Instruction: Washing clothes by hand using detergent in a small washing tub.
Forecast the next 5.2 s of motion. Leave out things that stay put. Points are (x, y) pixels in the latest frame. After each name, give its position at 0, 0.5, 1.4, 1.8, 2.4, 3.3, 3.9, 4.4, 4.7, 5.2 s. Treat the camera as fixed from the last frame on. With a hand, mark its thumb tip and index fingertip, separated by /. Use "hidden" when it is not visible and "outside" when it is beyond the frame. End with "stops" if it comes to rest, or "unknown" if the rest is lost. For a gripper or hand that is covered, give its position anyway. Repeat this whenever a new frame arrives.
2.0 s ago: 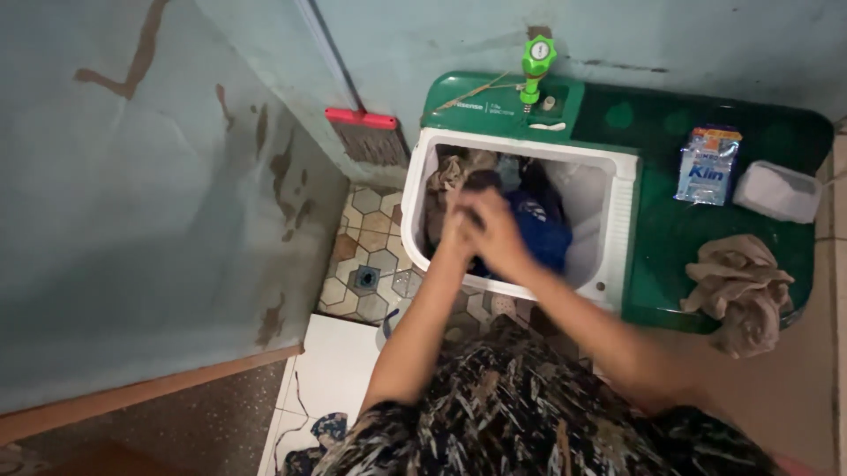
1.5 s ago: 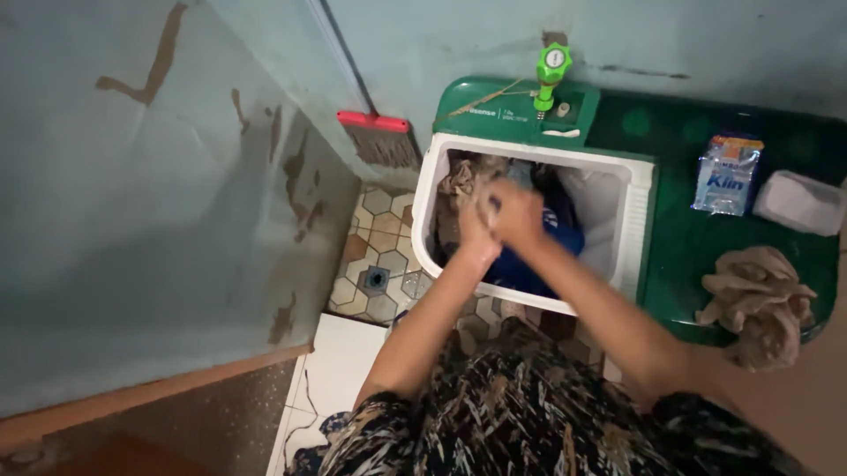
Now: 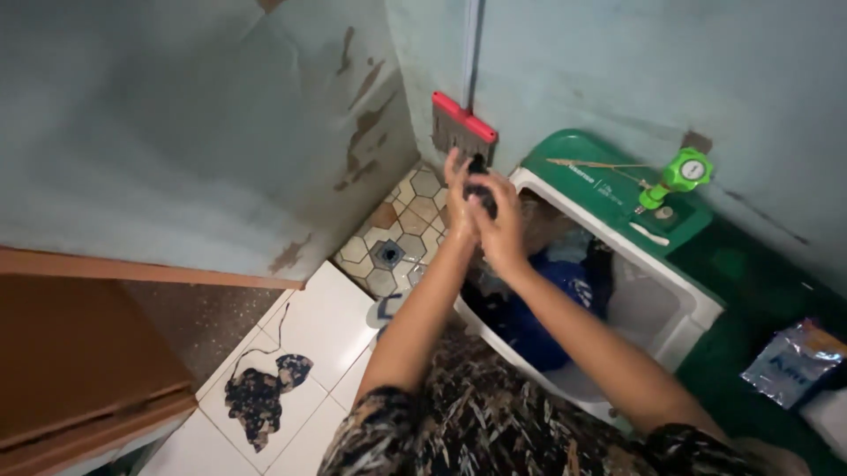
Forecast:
small black garment: (479, 192) (449, 182) (432, 169) (433, 171) (457, 186) (455, 173) (454, 161) (453, 135) (460, 143) (495, 185)
left hand: (465, 168)/(471, 157) (441, 163)/(470, 169) (444, 161)/(463, 164) (434, 167)/(452, 167) (438, 160)/(459, 170) (440, 164)/(465, 168) (470, 198)/(473, 197) (476, 169)/(467, 157) (465, 171)/(441, 150) (482, 202)/(488, 166)
right hand: (480, 190)/(488, 173) (441, 181)/(452, 179) (412, 176)/(419, 170) (409, 185)/(417, 168) (470, 152)/(474, 151) (433, 186)/(443, 190) (430, 180)/(427, 165) (439, 124)/(450, 128) (463, 145)/(470, 130) (500, 194)/(511, 167)

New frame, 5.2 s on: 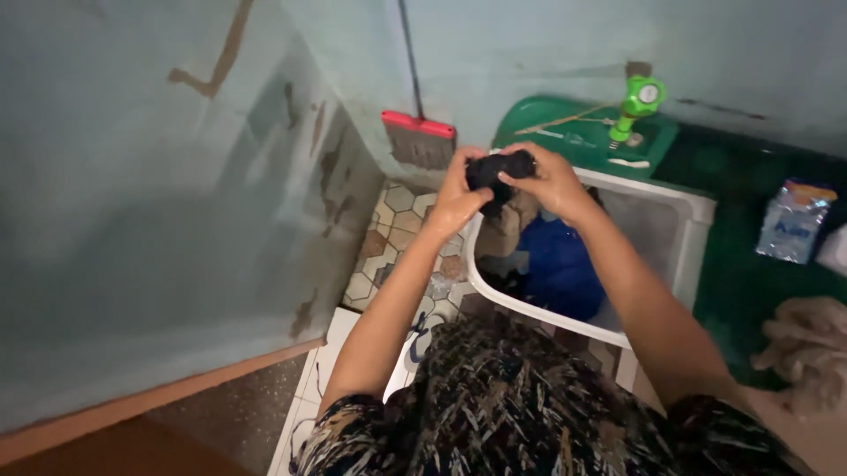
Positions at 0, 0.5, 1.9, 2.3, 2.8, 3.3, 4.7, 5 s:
small black garment: (498, 173) (560, 200) (541, 208) (560, 211) (561, 229) (556, 215) (594, 183) (590, 208)
left hand: (490, 193)/(483, 157) (532, 192)/(534, 188) (532, 194)/(546, 198) (546, 196)/(558, 201) (556, 199)/(562, 205) (550, 175)/(572, 195) (601, 225)/(596, 210) (590, 226)/(575, 210)
right hand: (507, 181)/(507, 151) (563, 200)/(564, 177) (537, 206)/(548, 207) (553, 206)/(555, 207) (575, 187)/(563, 195) (543, 206)/(563, 203) (563, 175)/(584, 186) (608, 159)/(599, 187)

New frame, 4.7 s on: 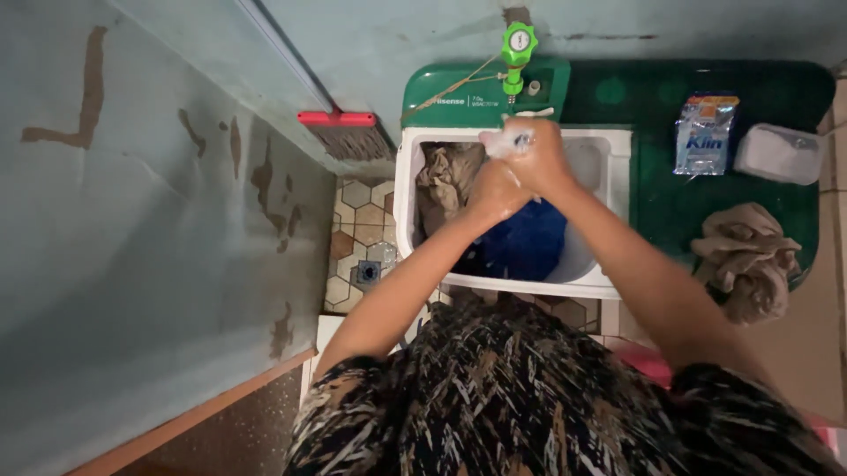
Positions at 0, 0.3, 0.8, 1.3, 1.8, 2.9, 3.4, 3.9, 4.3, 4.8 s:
small black garment: (519, 143) (528, 167) (510, 151) (513, 117) (500, 129) (225, 430) (285, 277) (403, 218) (461, 189) (556, 134)
left hand: (538, 182)/(531, 167) (531, 183)/(514, 170) (506, 174)/(504, 162) (489, 125)/(488, 126) (479, 121)/(487, 134) (422, 234)/(423, 205) (425, 195)/(415, 168) (399, 177)/(376, 174) (471, 193)/(425, 149) (495, 182)/(496, 184)
right hand: (483, 144)/(508, 150) (526, 114)/(526, 144) (515, 159)/(521, 146) (508, 118)/(519, 120) (505, 125)/(515, 127) (363, 252)/(336, 224) (336, 154)/(357, 161) (351, 134)/(366, 135) (490, 164)/(496, 152) (538, 121)/(522, 118)

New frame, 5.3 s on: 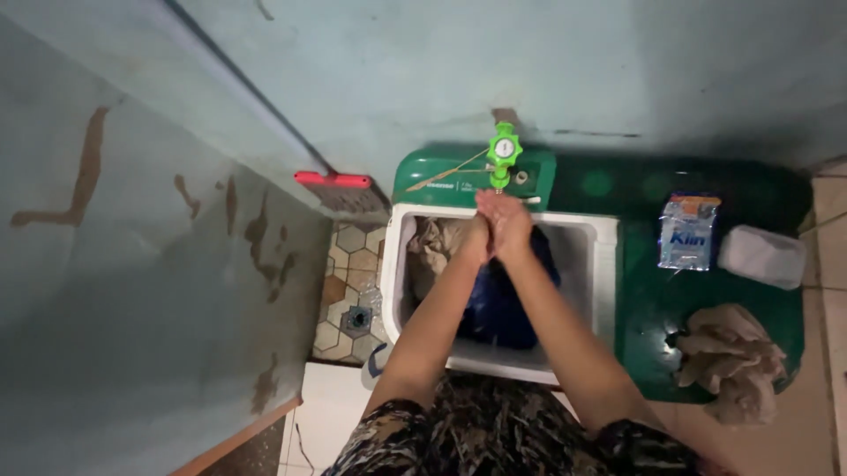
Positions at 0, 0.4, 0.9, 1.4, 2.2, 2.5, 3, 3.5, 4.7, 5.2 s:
left hand: (488, 204)/(509, 205) (476, 201)/(515, 202) (458, 230)/(474, 233) (482, 227)/(497, 230) (478, 217)/(480, 210) (489, 225)/(491, 207) (459, 205)/(484, 212) (467, 234)/(494, 234) unknown
right hand: (503, 193)/(488, 188) (470, 220)/(472, 210) (486, 179)/(470, 186) (451, 199)/(458, 202) (455, 234)/(444, 222) (451, 236)/(453, 224) (499, 197)/(485, 193) (489, 253)/(489, 234) (575, 424)/(566, 391) (578, 423)/(569, 395)

